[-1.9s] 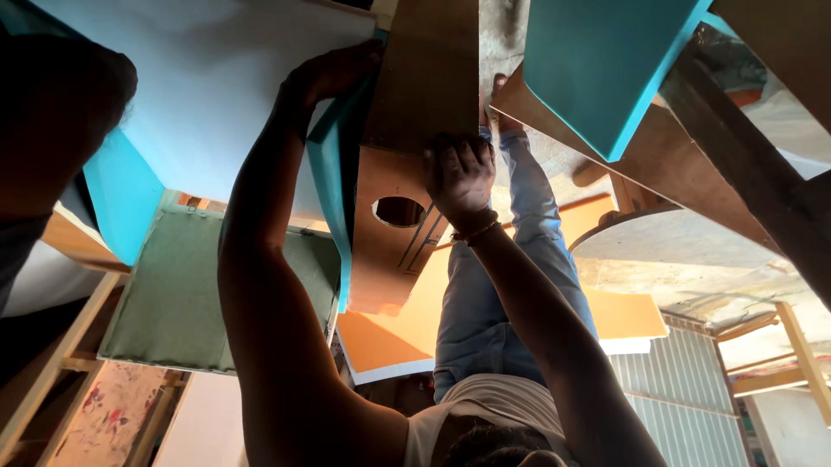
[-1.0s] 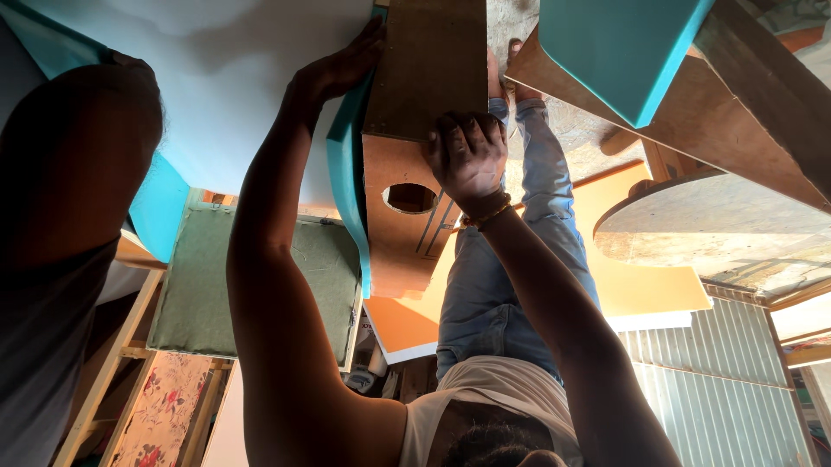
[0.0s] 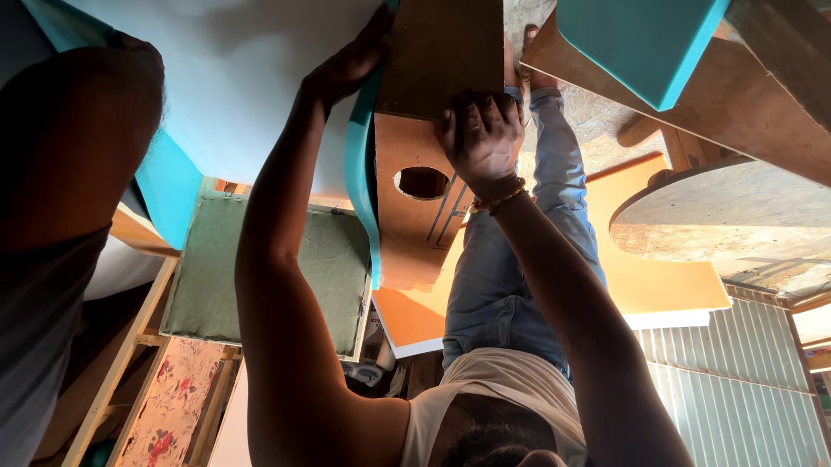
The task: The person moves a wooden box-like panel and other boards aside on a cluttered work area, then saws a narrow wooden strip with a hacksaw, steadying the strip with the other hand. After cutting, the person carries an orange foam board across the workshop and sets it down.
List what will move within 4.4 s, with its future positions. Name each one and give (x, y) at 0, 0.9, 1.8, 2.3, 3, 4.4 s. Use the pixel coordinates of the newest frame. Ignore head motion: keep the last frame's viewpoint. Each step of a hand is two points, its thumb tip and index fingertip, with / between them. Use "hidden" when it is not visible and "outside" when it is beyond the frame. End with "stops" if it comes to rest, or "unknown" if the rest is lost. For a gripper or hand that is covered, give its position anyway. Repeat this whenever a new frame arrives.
left hand: (387, 41)/(393, 10) (376, 50)/(378, 17) (360, 102)/(360, 104) (366, 158)/(379, 163) (343, 112)/(345, 103) (364, 196)/(370, 192)
right hand: (452, 109)/(457, 100) (451, 105)/(457, 96) (455, 101)/(460, 89) (457, 98)/(459, 89) (451, 100)/(457, 91) (491, 125)/(494, 122)

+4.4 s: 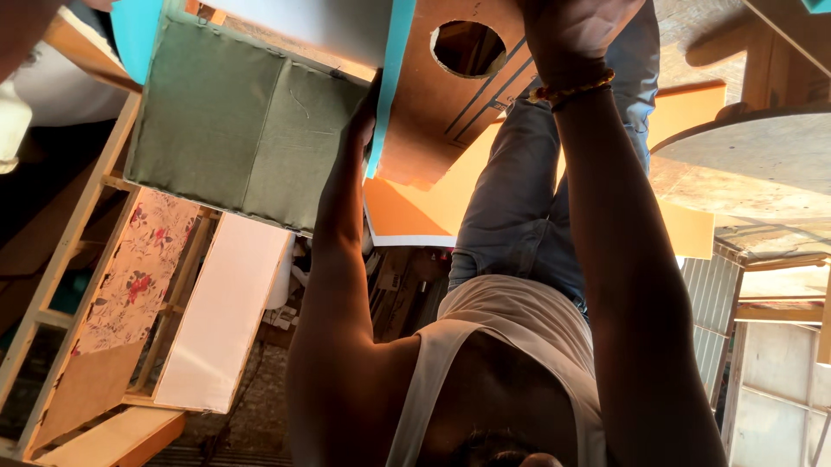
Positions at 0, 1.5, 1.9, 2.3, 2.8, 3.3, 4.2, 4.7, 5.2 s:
left hand: (375, 60)/(381, 56) (384, 133)/(386, 113) (397, 158)/(380, 138) (394, 169)/(381, 163) (418, 132)/(405, 127) (415, 137)/(402, 140) (380, 138)/(379, 119) (413, 134)/(414, 122) (470, 218)/(472, 224)

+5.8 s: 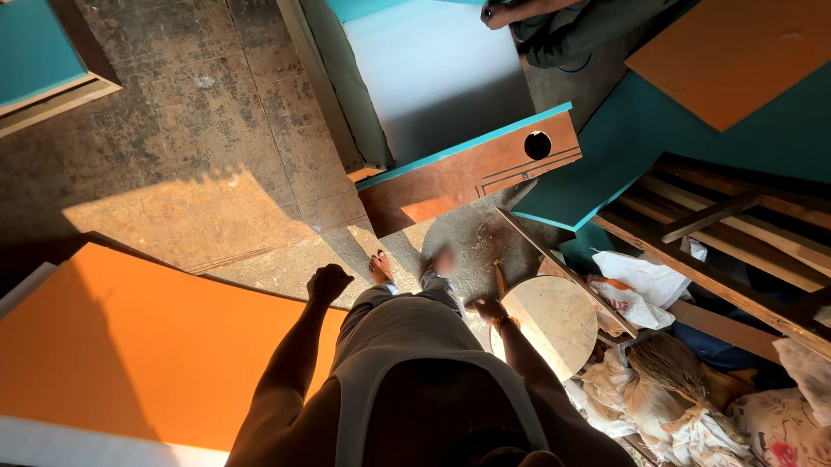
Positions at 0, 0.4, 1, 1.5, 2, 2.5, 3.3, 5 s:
left hand: (356, 276)/(345, 277) (322, 292)/(307, 303) (358, 285)/(351, 286) (359, 304)/(347, 318) (333, 299)/(326, 301) (213, 271)/(203, 280) (123, 150)/(130, 159) (44, 40)/(44, 53)
right hand: (465, 294)/(465, 297) (447, 262)/(448, 261) (475, 265)/(476, 266) (481, 266)/(481, 267) (439, 237)/(438, 232) (346, 161)/(348, 130) (352, 208)/(381, 184) outside

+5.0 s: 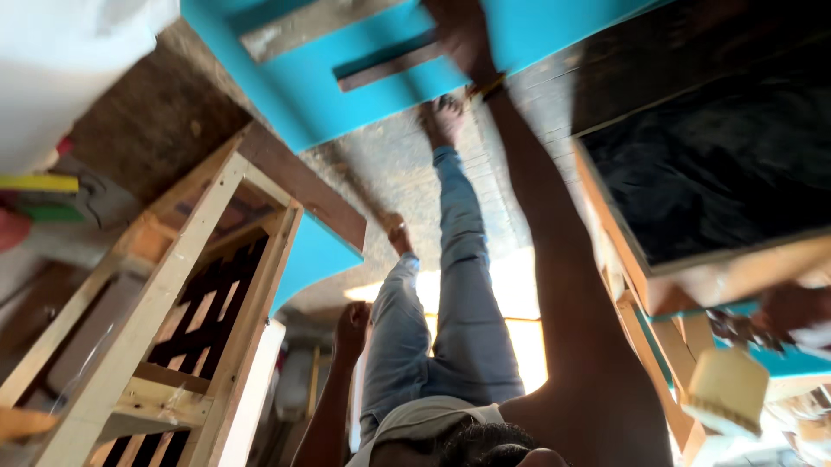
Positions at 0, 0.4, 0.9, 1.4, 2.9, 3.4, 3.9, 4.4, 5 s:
long saw blade with yellow handle: hidden (358, 352) (451, 364) (598, 431) (830, 341) (809, 326) (789, 311) (769, 325) (753, 309)
left hand: (368, 308)/(363, 304) (364, 339)/(348, 317) (413, 379)/(408, 373) (560, 432)/(556, 429) (641, 416)/(641, 402) (643, 425)/(636, 407) (643, 426)/(634, 408) (643, 426)/(635, 407) (641, 420)/(631, 402)
right hand: (443, 30)/(426, 13) (379, 371)/(385, 368) (527, 386)/(532, 384) (541, 449)/(541, 435) (820, 336)/outside (771, 288)/(760, 286) (760, 322)/(779, 317) (742, 336)/(760, 333) (719, 322)/(735, 318)

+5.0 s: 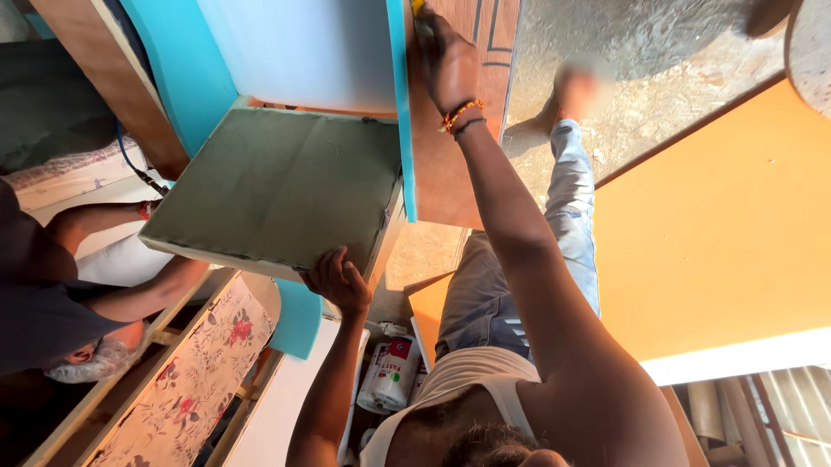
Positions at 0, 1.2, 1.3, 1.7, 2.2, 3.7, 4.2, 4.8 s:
long saw blade with yellow handle: (418, 6) (420, 138) (420, 144) (421, 176) (417, 190) (502, 243) (526, 280) (552, 274)
left hand: (347, 262)/(344, 249) (340, 235)/(335, 226) (339, 233)/(334, 225) (332, 232)/(329, 221) (325, 229)/(321, 217) unknown
right hand: (431, 63)/(429, 38) (432, 165)/(428, 149) (428, 170)/(427, 156) (432, 207)/(431, 191) (429, 222)/(429, 209) (495, 290)/(504, 278) (517, 297)/(523, 289) (540, 298)/(542, 290)

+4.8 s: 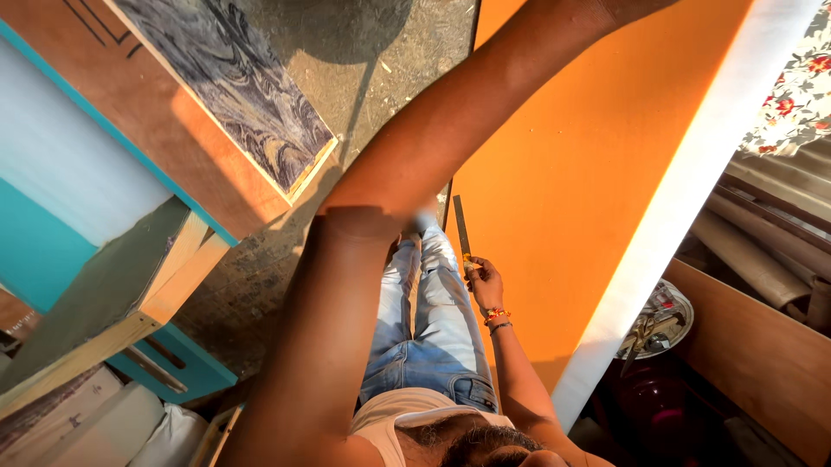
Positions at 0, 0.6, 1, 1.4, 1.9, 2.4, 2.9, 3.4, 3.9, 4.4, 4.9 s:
long saw blade with yellow handle: (462, 233) (478, 230) (513, 149) (428, 59) outside outside outside outside outside hidden outside
right hand: (467, 264)/(467, 256) (479, 253)/(479, 245) (491, 222)/(494, 211) (421, 172)/(421, 166) (367, 56)/(358, 49) outside outside outside outside outside outside

